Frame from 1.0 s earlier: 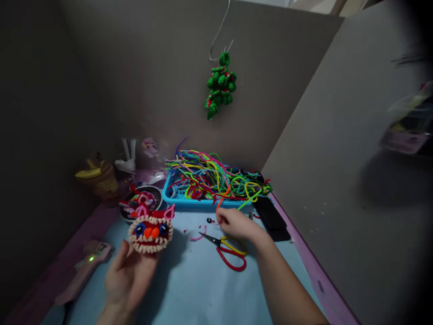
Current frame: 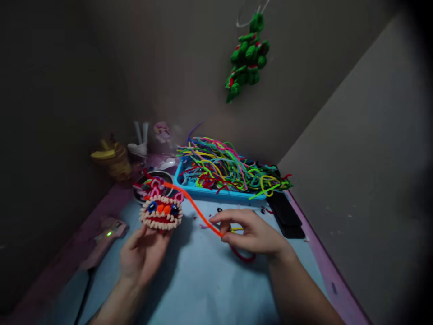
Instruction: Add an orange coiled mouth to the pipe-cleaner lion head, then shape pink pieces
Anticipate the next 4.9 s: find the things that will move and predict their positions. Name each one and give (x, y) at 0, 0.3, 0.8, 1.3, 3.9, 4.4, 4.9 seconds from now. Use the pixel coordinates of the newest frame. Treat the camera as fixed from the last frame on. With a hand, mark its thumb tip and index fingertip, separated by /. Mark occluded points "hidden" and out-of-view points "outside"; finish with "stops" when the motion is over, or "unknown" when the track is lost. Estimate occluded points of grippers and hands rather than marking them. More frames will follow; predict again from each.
pipe-cleaner lion head: (162, 211) (156, 213) (156, 215) (159, 216) stops
orange pipe cleaner: (198, 211) (173, 238) (172, 233) (172, 235) (235, 169) hidden hidden
tangled bunch of multicolored pipe cleaners: (227, 168) (227, 168) (227, 168) (227, 168) (213, 153) hidden hidden
left hand: (144, 223)/(148, 202) (143, 227)/(143, 206) (144, 223)/(145, 205) (133, 226)/(147, 205) (137, 219)/(151, 204) (144, 223)/(149, 207) (137, 221)/(149, 207)
right hand: (223, 237)/(209, 223) (212, 254)/(193, 253) (208, 244)/(190, 242) (207, 234)/(198, 241) (228, 156)/(225, 147) unknown

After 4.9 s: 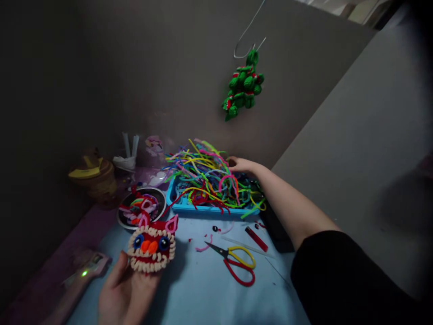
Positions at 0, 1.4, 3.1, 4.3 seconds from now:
pipe-cleaner lion head: (152, 246) (154, 248) (151, 252) (170, 232)
tangled bunch of multicolored pipe cleaners: hidden (216, 162) (212, 182) (221, 185)
left hand: (126, 252)/(139, 232) (130, 253)/(139, 233) (132, 248)/(143, 234) (141, 234)/(161, 220)

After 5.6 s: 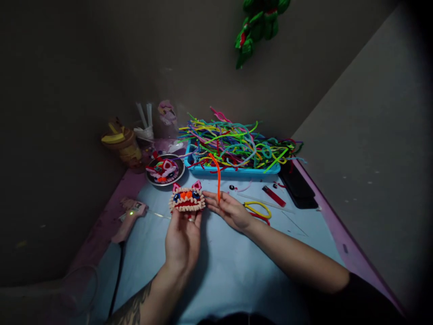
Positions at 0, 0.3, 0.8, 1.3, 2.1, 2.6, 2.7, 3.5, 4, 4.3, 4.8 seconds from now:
pipe-cleaner lion head: (187, 199) (187, 199) (195, 191) (194, 197) (195, 209) (192, 197) (190, 196) (207, 197) stops
orange pipe cleaner: (219, 175) (219, 175) (221, 171) (220, 175) (215, 181) (209, 172) (203, 173) (189, 213) (196, 267) (200, 259) (198, 248)
translucent glue stick: (269, 205) (269, 205) (269, 205) (269, 205) (269, 205) (269, 205) (269, 205) (269, 205) (269, 205) (247, 188) (255, 171)
left hand: (176, 203)/(183, 194) (179, 217)/(187, 212) (206, 221)/(205, 209) (176, 191)/(183, 187) (178, 230)/(172, 197) (183, 203)/(179, 184) (180, 201)/(175, 183) (200, 214)/(204, 212) (230, 233)/(228, 229) (225, 227)/(218, 227) (226, 195)/(223, 197)
right hand: (217, 201)/(211, 198) (217, 201)/(211, 197) (221, 197)/(214, 190) (222, 200)/(213, 193) (219, 206)/(222, 212) (207, 195)/(213, 200) (206, 193)/(214, 196) (227, 212)/(225, 212) (221, 233)/(218, 229) (250, 192)/(248, 192) (257, 176)/(253, 177)

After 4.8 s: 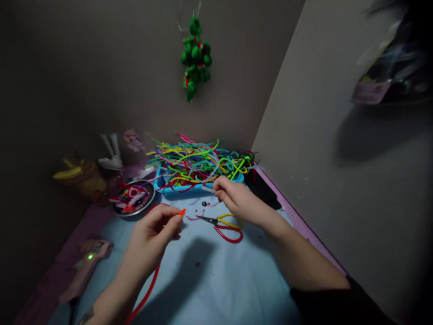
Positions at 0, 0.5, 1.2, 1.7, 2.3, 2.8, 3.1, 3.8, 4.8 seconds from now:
orange pipe cleaner: (154, 280) (155, 236) (154, 230) (157, 230) (156, 231) (166, 225) (157, 231) (175, 179) (182, 178)
translucent glue stick: (205, 188) (166, 176) (157, 171) (152, 173) (150, 172) (153, 176) (141, 176) (145, 172) (151, 177)
left hand: (183, 215)/(183, 218) (175, 184)/(180, 187) (175, 181)/(176, 183) (180, 183)/(181, 185) (180, 182)/(183, 182) (178, 180)/(183, 179) (177, 178)/(180, 179) (171, 181)/(178, 181) (176, 180)/(181, 181)
right hand: (215, 191)/(212, 193) (186, 181)/(182, 185) (186, 179)/(184, 181) (184, 181)/(178, 176) (186, 181)/(176, 178) (188, 182)/(171, 177) (186, 180)/(171, 180) (181, 180)/(171, 178) (182, 177)/(178, 178)

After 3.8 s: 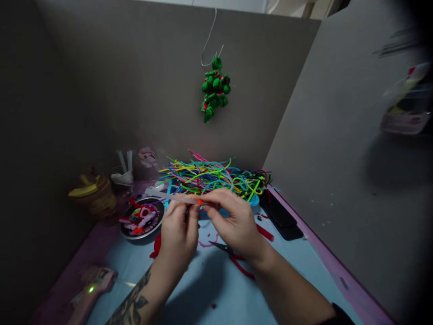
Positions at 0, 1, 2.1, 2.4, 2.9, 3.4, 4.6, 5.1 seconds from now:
orange pipe cleaner: (200, 202) (206, 202) (199, 254) (192, 241) (205, 204) (204, 199) (201, 235) (203, 200)
translucent glue stick: (175, 196) (178, 201) (179, 206) (178, 206) (179, 206) (184, 193) (181, 203) (176, 200)
left hand: (194, 204)/(200, 204) (199, 203)/(203, 203) (203, 201)/(205, 201) (202, 200)/(204, 198) (202, 204)/(207, 203) (204, 204)/(203, 199) (206, 201)/(207, 202) (198, 201)/(201, 202)
right hand: (206, 204)/(197, 203) (206, 200)/(202, 202) (211, 199)/(203, 200) (209, 200)/(203, 206) (206, 203)/(204, 205) (213, 196)/(211, 202) (213, 199)/(205, 200) (213, 200)/(206, 203)

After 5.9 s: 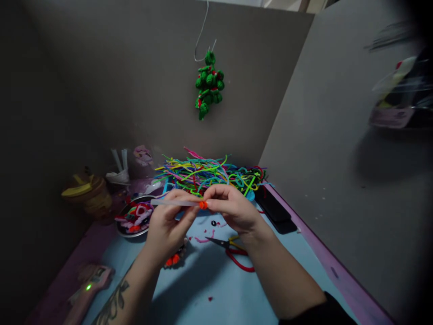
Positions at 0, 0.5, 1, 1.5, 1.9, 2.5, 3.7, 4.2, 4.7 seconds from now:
orange pipe cleaner: (203, 205) (205, 207) (197, 197) (184, 220) (182, 226) (180, 230) (203, 192) (189, 227) (189, 227)
translucent glue stick: (177, 203) (180, 204) (172, 194) (173, 189) (172, 189) (169, 191) (182, 188) (181, 192) (176, 193)
left hand: (196, 206)/(203, 204) (198, 209)/(206, 206) (192, 197)/(196, 200) (194, 196)/(193, 196) (198, 197)/(192, 198) (194, 191)/(190, 199) (201, 201)/(202, 197) (201, 200)/(201, 200) (199, 196)/(197, 202)
right hand: (203, 206)/(205, 203) (205, 209)/(207, 205) (202, 199)/(197, 197) (208, 194)/(198, 194) (205, 197)/(194, 195) (201, 202)/(188, 200) (211, 191)/(207, 194) (209, 193)/(205, 196) (203, 201)/(197, 201)

